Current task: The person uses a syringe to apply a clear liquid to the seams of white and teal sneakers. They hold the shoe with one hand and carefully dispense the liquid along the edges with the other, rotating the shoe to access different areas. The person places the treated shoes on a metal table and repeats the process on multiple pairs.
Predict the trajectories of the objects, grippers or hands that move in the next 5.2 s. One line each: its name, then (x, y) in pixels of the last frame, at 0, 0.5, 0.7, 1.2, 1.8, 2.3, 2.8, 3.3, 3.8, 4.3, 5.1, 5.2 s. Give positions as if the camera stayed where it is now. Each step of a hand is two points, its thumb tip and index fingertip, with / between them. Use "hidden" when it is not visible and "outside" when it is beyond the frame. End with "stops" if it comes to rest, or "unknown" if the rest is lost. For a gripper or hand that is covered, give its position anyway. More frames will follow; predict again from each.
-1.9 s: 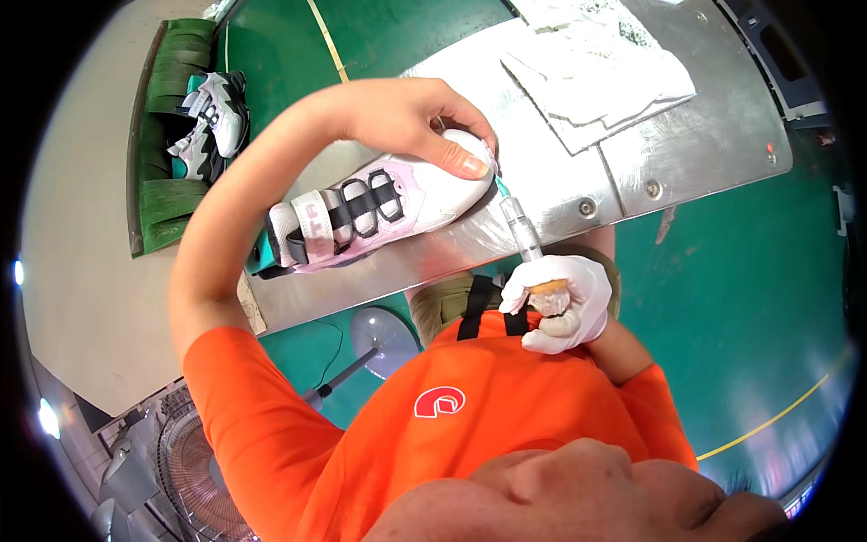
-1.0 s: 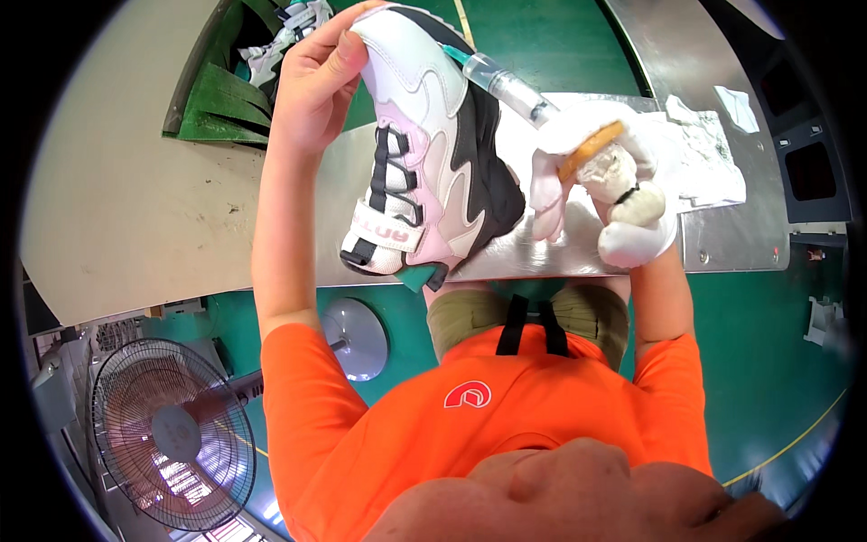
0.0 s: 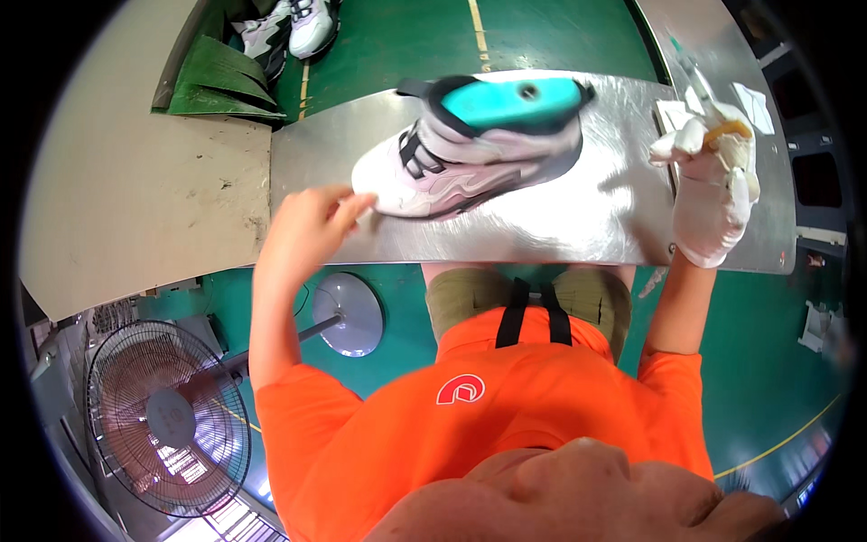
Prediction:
syringe with teal tip: (704, 98) (665, 167) (628, 149) (600, 127) (638, 148) (689, 167) (705, 182) (693, 205) (722, 176) (692, 227) (639, 224) (647, 225)
white and pink sneaker: (471, 152) (474, 149) (474, 148) (475, 157) (480, 142) (396, 13) outside outside stops
white and pink sneaker: hidden hidden hidden hidden hidden outside outside outside (572, 18) (495, 195) (493, 203) (494, 204)
left hand: (371, 213)/(348, 203) (490, 141)/(468, 112) (481, 130)/(462, 108) (485, 134)/(462, 107) (477, 117)/(463, 100) outside outside outside (509, 58)/(552, 36) (446, 266)/(454, 271) stops
right hand: (737, 172)/(704, 103) (605, 226)/(648, 181) (559, 212)/(606, 166) (541, 194)/(574, 153) (562, 211)/(608, 167) (633, 197)/(672, 172) (645, 211)/(685, 189) (627, 231)/(663, 208) (652, 207)/(692, 181) (731, 307)/(696, 232) (731, 315)/(658, 236) (737, 316)/(662, 239)

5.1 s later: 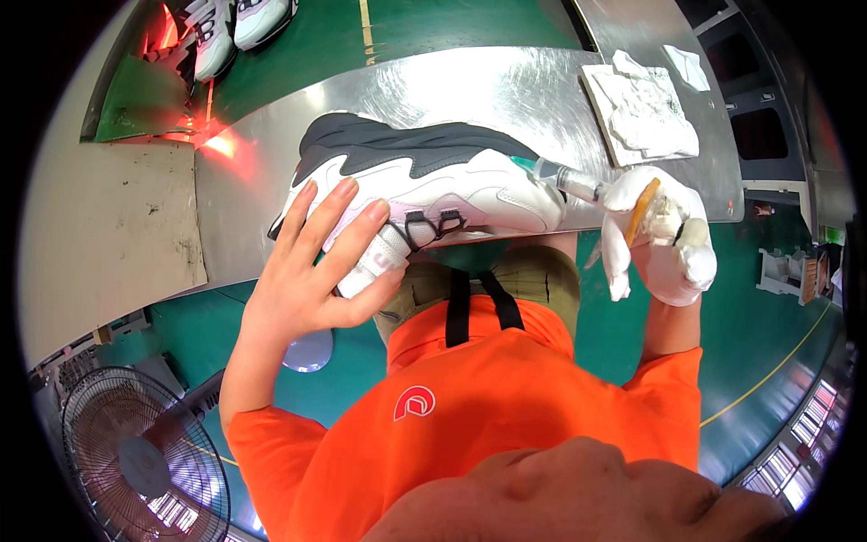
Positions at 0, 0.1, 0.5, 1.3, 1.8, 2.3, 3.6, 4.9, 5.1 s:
syringe with teal tip: (576, 183) (585, 184) (598, 186) (602, 213) (606, 222) (605, 223) (546, 193) (436, 36) (428, 55)
white and pink sneaker: (420, 190) (421, 191) (413, 203) (404, 198) (408, 196) (415, 192) (440, 118) (362, 122) (359, 130)
left hand: (375, 261)/(386, 262) (375, 265)/(386, 266) (384, 287)/(404, 279) (388, 290)/(412, 276) (392, 292)/(409, 281) (390, 287)/(413, 273) (513, 74)/(519, 63) (250, 33)/(288, 25) (256, 45)/(296, 41)
right hand: (692, 260)/(598, 195) (698, 261)/(603, 197) (705, 253)/(615, 199) (681, 302)/(612, 235) (679, 314)/(611, 240) (609, 330)/(612, 255) (520, 290)/(537, 225) (534, 95)/(460, 53) (512, 110)/(454, 70)

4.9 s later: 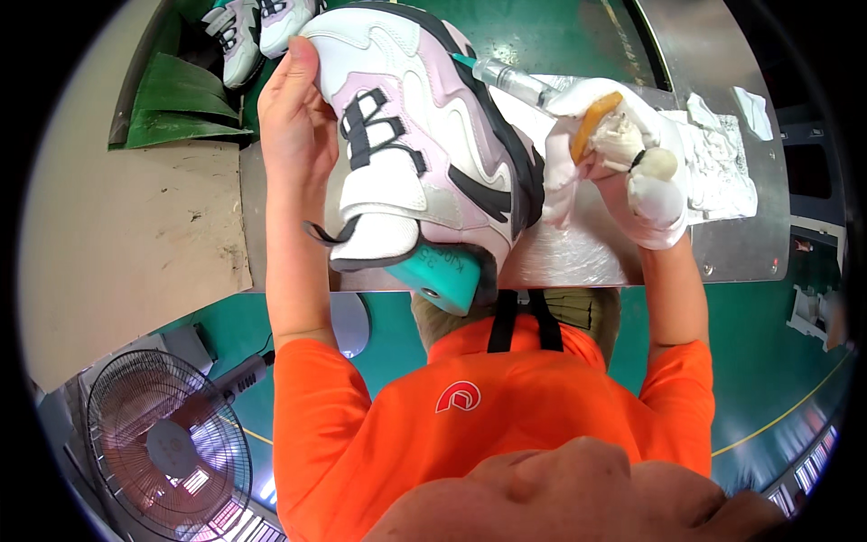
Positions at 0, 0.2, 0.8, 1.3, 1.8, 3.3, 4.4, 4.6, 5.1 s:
syringe with teal tip: (518, 84) (504, 98) (531, 125) (615, 96) hidden (733, 221) (726, 188) (699, 200) (661, 181)
white and pink sneaker: (423, 149) (417, 147) (419, 144) (421, 143) (649, 281) outside outside stops
white and pink sneaker: hidden hidden hidden hidden outside outside (514, 171) (480, 220) (482, 215)
left hand: (295, 44)/(339, 34) (303, 54)/(349, 49) (311, 56)/(359, 51) (322, 39)/(365, 37) (732, 197)/outside outside/(284, 5) (467, 214)/(481, 223) (446, 287)/(455, 297) (461, 294)/(472, 309)
right hand: (619, 181)/(541, 105) (590, 183)/(530, 118) (644, 198)/(559, 146) (733, 190)/(662, 115) unknown

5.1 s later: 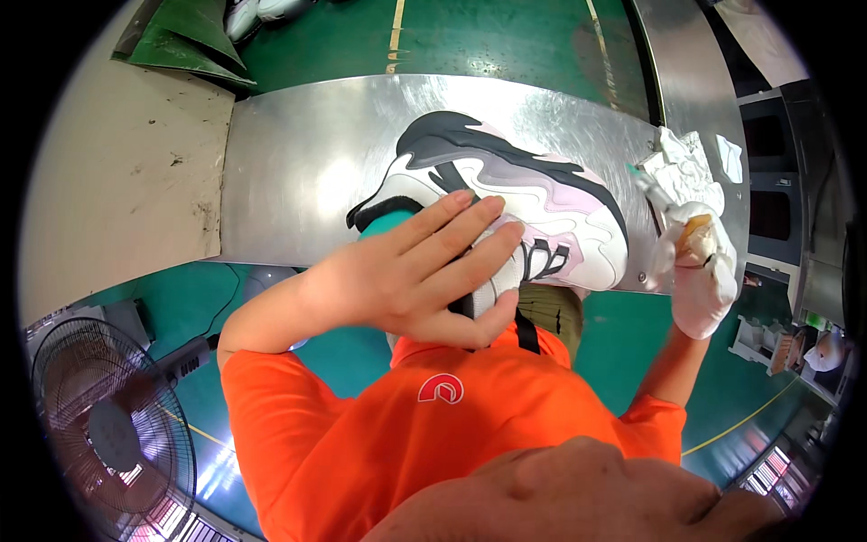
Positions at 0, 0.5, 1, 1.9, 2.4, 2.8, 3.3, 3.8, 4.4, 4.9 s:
syringe with teal tip: (658, 199) (568, 169) (561, 167) (607, 186) (642, 212) (653, 233) (643, 251) (636, 275) (643, 287) (682, 230)
white and pink sneaker: (494, 206) (475, 197) (473, 202) (490, 206) (495, 208) (494, 212) (489, 223) (478, 230) (483, 223) (482, 217)
left hand: (478, 276)/(497, 290) (497, 277)/(514, 275) (496, 277)/(518, 278) (491, 274)/(510, 235) (481, 271)/(507, 222) (471, 256)/(498, 255) (485, 291)/(507, 282) (475, 301)/(496, 296) (476, 297)/(503, 294) (477, 296)/(506, 290)
right hand: (711, 243)/(671, 213) (689, 237)/(600, 191) (684, 211)/(594, 185) (717, 226)/(636, 204) (735, 258)/(659, 228) (732, 285)/(664, 251) (704, 307)/(650, 266) (682, 338)/(640, 292) (683, 352)/(637, 298) (623, 281)/(661, 248)

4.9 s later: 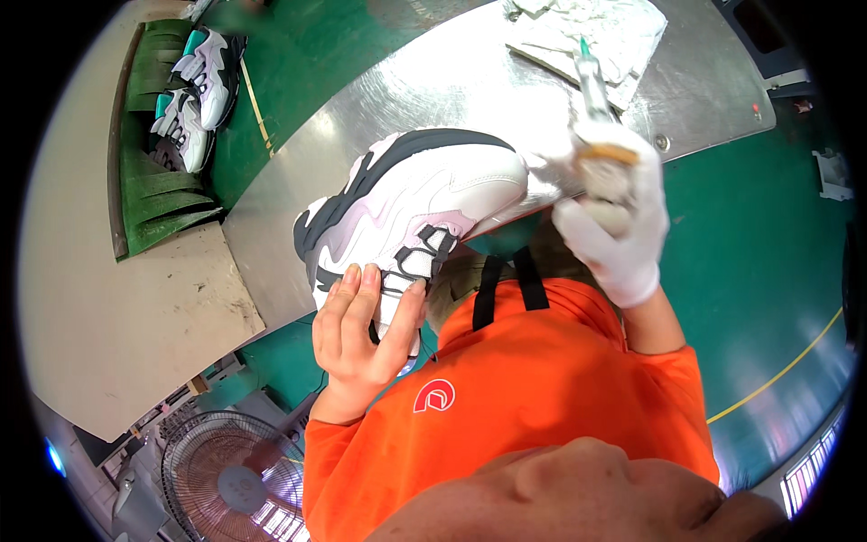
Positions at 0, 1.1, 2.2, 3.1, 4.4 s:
syringe with teal tip: (595, 95) (566, 199) (539, 182) (558, 174) (225, 167)
white and pink sneaker: (401, 217) (399, 219) (394, 155) (337, 185) (299, 213)
left hand: (402, 296)/(417, 281) (395, 295)/(420, 278) (337, 236)/(336, 159) (405, 113)/(426, 64) (187, 198)/(206, 159)
right hand: (549, 207)/(583, 137) (617, 310)/(587, 231) (541, 296)/(531, 240) (605, 329)/(564, 251) (271, 178)/(248, 151)

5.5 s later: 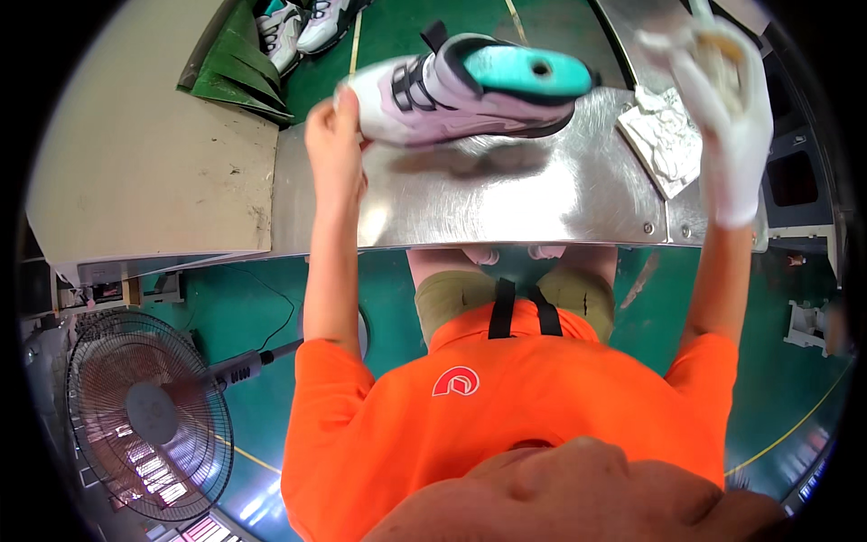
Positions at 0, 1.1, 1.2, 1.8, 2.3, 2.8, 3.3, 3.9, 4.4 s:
syringe with teal tip: (703, 16) (561, 119) (557, 115) (556, 116) (554, 112) (615, 133) hidden hidden hidden
white and pink sneaker: (467, 92) (490, 140) (492, 138) (480, 139) (478, 135) (442, 113) (337, 16) (346, 15) (346, 15)
left hand: (346, 89)/(350, 98) (462, 112)/(428, 105) (466, 112)/(432, 103) (466, 114)/(430, 103) (459, 109)/(426, 101) (417, 78)/(408, 82) (366, 14)/(331, 6) (501, 82)/(488, 79) (488, 83)/(474, 78)
right hand: (667, 63)/(670, 38) (534, 165)/(530, 137) (531, 163)/(527, 135) (529, 161)/(525, 139) (527, 162)/(523, 134) (567, 179)/(596, 141) (613, 181)/(637, 149) (619, 170)/(648, 145) (628, 147)/(647, 124)

